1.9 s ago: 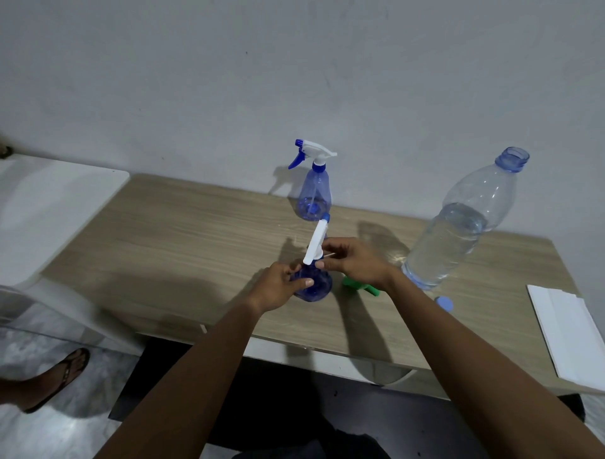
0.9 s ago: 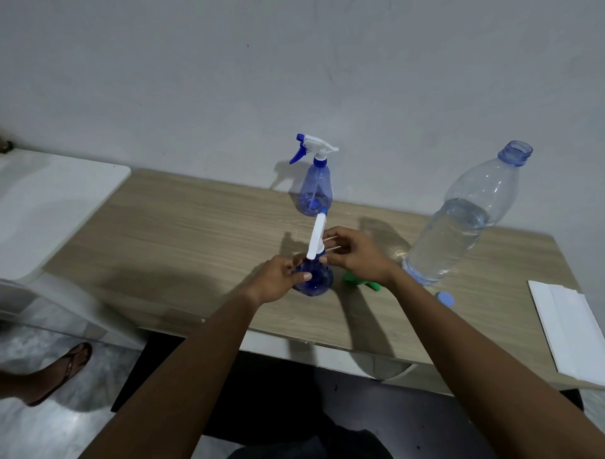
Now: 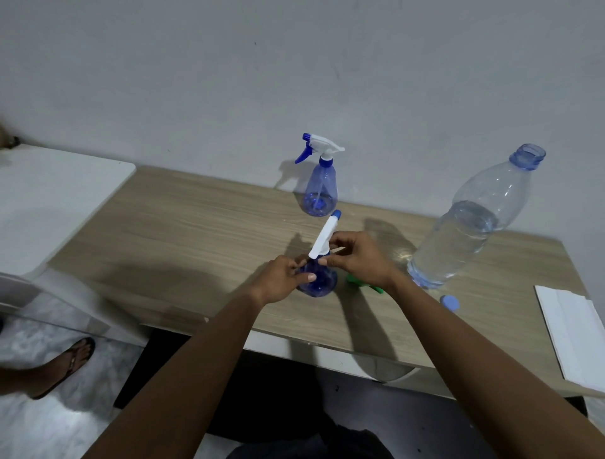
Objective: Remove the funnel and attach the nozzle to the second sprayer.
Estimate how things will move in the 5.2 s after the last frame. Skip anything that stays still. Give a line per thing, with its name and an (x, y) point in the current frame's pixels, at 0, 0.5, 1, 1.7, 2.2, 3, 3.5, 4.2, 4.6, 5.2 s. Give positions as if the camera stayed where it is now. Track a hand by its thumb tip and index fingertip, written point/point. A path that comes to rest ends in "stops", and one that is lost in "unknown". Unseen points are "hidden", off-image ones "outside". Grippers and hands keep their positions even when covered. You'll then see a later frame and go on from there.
round blue spray bottle: (318, 277) (316, 276) (315, 279) (316, 311) (304, 340) (297, 340) (295, 336) (319, 262) (357, 199) (368, 184)
white spray nozzle with light blue trigger: (324, 236) (323, 235) (324, 237) (319, 234) (314, 260) (309, 264) (307, 259) (323, 206) (360, 175) (365, 169)
left hand: (317, 276)/(320, 269) (313, 277)/(315, 267) (317, 279)/(317, 269) (310, 300)/(316, 284) (301, 318)/(307, 311) (299, 314)/(298, 316) (298, 311)/(298, 313) (308, 278)/(312, 256) (345, 234)/(344, 216) (355, 214)/(351, 203)
right hand: (321, 263)/(320, 251) (321, 260)/(315, 249) (319, 260)/(314, 248) (310, 256)/(316, 238) (300, 274)/(302, 268) (294, 275)/(301, 278) (294, 273)/(297, 272) (319, 234)/(326, 229) (360, 203)/(359, 192) (366, 205)/(370, 190)

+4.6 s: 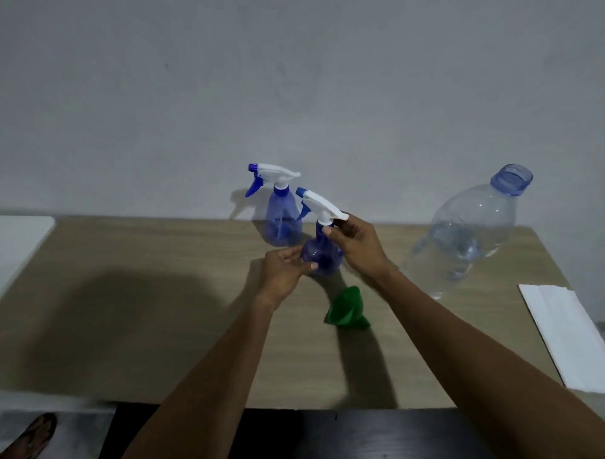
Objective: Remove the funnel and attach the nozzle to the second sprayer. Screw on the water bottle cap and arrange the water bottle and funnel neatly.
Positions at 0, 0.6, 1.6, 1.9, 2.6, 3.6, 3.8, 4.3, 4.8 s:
round blue spray bottle: (322, 252) (328, 226) (355, 230) stops
white spray nozzle with light blue trigger: (321, 205) (326, 191) (333, 192) stops
large clear water bottle: (460, 237) (460, 237) (460, 237) (454, 241) (490, 263) (479, 259) stops
light blue bottle cap: hidden hidden (440, 321) (437, 321) (543, 168) (506, 175) (507, 174) (507, 183) (504, 178)
left hand: (317, 270)/(312, 249) (324, 242)/(318, 228) (467, 297)/(417, 251) (462, 289)/(425, 250) (521, 234)/(450, 176) (502, 223)/(467, 184) (500, 224)/(466, 184) stops
right hand: (327, 234)/(325, 219) (335, 228)/(336, 209) (444, 330)/(447, 312) (438, 332)/(438, 319) (557, 176)/(542, 152) (524, 177)/(496, 161) (522, 181)/(501, 169) (520, 170)/(496, 149) (517, 182)/(502, 172)

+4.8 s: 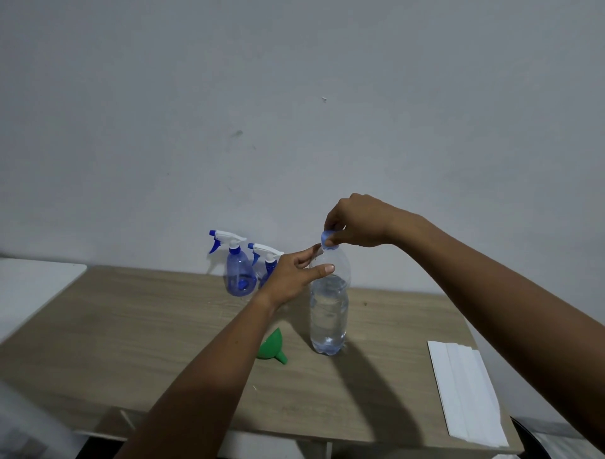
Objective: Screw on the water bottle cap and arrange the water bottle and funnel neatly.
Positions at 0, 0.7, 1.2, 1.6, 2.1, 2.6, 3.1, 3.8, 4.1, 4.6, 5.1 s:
large clear water bottle: (329, 293) (329, 295) (329, 294) (329, 294) (329, 296) (330, 286) (331, 286) (340, 255) (342, 245) stops
light blue bottle cap: (328, 238) (327, 238) (329, 239) (330, 239) (331, 241) (332, 239) (331, 238) (343, 210) (345, 203) stops
green plastic funnel: (272, 347) (272, 347) (272, 347) (272, 347) (272, 347) (271, 348) (270, 345) (299, 291) (310, 286) (310, 288) (309, 292)
left hand: (333, 268)/(324, 245) (332, 266)/(325, 245) (333, 267)/(323, 244) (335, 267)/(324, 244) (320, 282)/(300, 254) (262, 370)/(283, 327) (258, 351)/(272, 337) (308, 299)/(293, 294) (317, 291)/(304, 289) (317, 295)/(304, 292) (323, 316)/(311, 303)
right hand: (326, 239)/(327, 235) (322, 236)/(348, 238) (328, 241)/(330, 238) (324, 239)/(337, 236) (328, 256)/(331, 238) (314, 327)/(338, 291) (310, 323)/(339, 291) (324, 285)/(346, 264) (327, 269)/(349, 251) (326, 270)/(349, 246) (347, 307)/(371, 287)

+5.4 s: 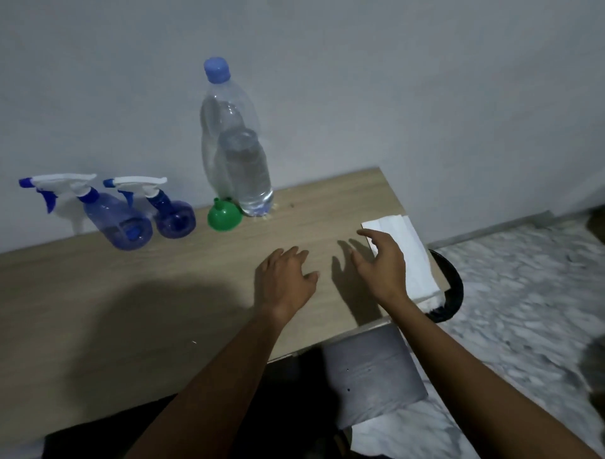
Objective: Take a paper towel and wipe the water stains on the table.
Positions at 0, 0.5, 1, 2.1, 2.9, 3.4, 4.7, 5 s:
white paper towel: (408, 254) (408, 254) (394, 250) (400, 241) (420, 243) (427, 233) (256, 255) (178, 273)
left hand: (317, 271)/(305, 250) (395, 291)/(386, 260) (399, 297)/(385, 264) (408, 296)/(378, 254) (415, 297)/(401, 269) (413, 292)/(400, 263) (235, 314)/(221, 294) (143, 339)/(124, 316)
right hand: (352, 251)/(357, 234) (421, 276)/(424, 264) (412, 274)/(412, 274) (407, 248)/(411, 254) (429, 251)/(439, 236) (474, 213)/(477, 229) (254, 252)/(256, 256) (163, 277)/(164, 275)

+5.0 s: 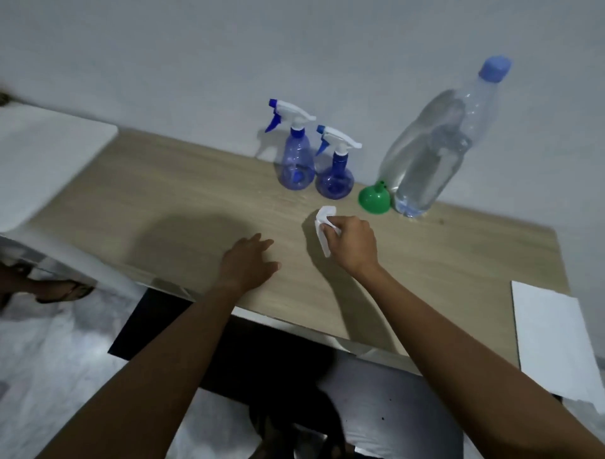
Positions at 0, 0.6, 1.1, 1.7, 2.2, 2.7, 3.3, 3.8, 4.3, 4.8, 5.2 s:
white paper towel: (325, 227) (285, 199) (283, 196) (281, 200) (276, 200) (290, 203) (346, 224) (340, 248) (334, 254) (294, 257) (282, 263)
left hand: (280, 263)/(271, 237) (256, 257)/(245, 222) (255, 257)/(245, 221) (255, 258)/(244, 222) (256, 260)/(245, 220) (256, 261)/(244, 218) (280, 311)/(284, 254) (279, 309)/(284, 253) (279, 309)/(282, 253) (273, 302)/(253, 261) (267, 302)/(250, 260)
right hand: (324, 224)/(322, 223) (261, 219)/(268, 208) (260, 213)/(263, 197) (259, 221)/(262, 203) (271, 219)/(266, 201) (282, 219)/(282, 204) (342, 247)/(337, 228) (339, 276)/(330, 255) (330, 279)/(330, 260) (306, 269)/(294, 260) (290, 283)/(285, 269)

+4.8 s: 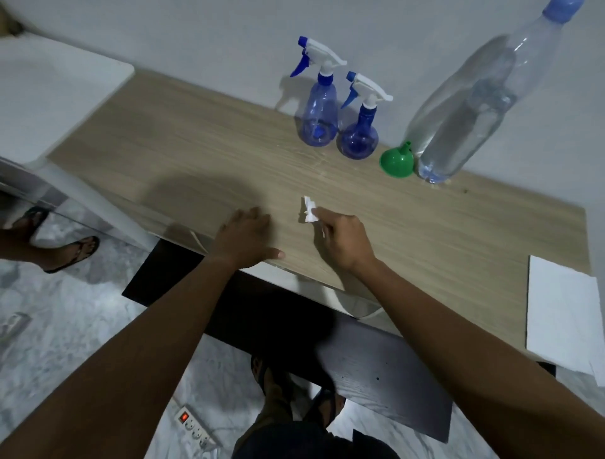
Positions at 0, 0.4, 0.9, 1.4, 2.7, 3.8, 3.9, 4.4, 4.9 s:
white paper towel: (311, 211) (297, 217) (321, 233) (322, 239) (318, 164) (338, 164) (311, 163) (276, 147) (273, 205)
left hand: (286, 254)/(268, 213) (279, 255)/(265, 213) (298, 262)/(283, 221) (298, 263)/(283, 220) (296, 212)/(291, 175) (296, 197)/(288, 167) (283, 192)/(273, 164) (273, 199)/(263, 167) (261, 237)/(258, 193)
right hand: (322, 224)/(310, 215) (304, 237)/(299, 224) (329, 259)/(323, 253) (331, 262)/(318, 248) (315, 181)/(315, 177) (341, 175)/(334, 171) (313, 177)/(302, 174) (285, 159)/(280, 154) (288, 230)/(276, 213)

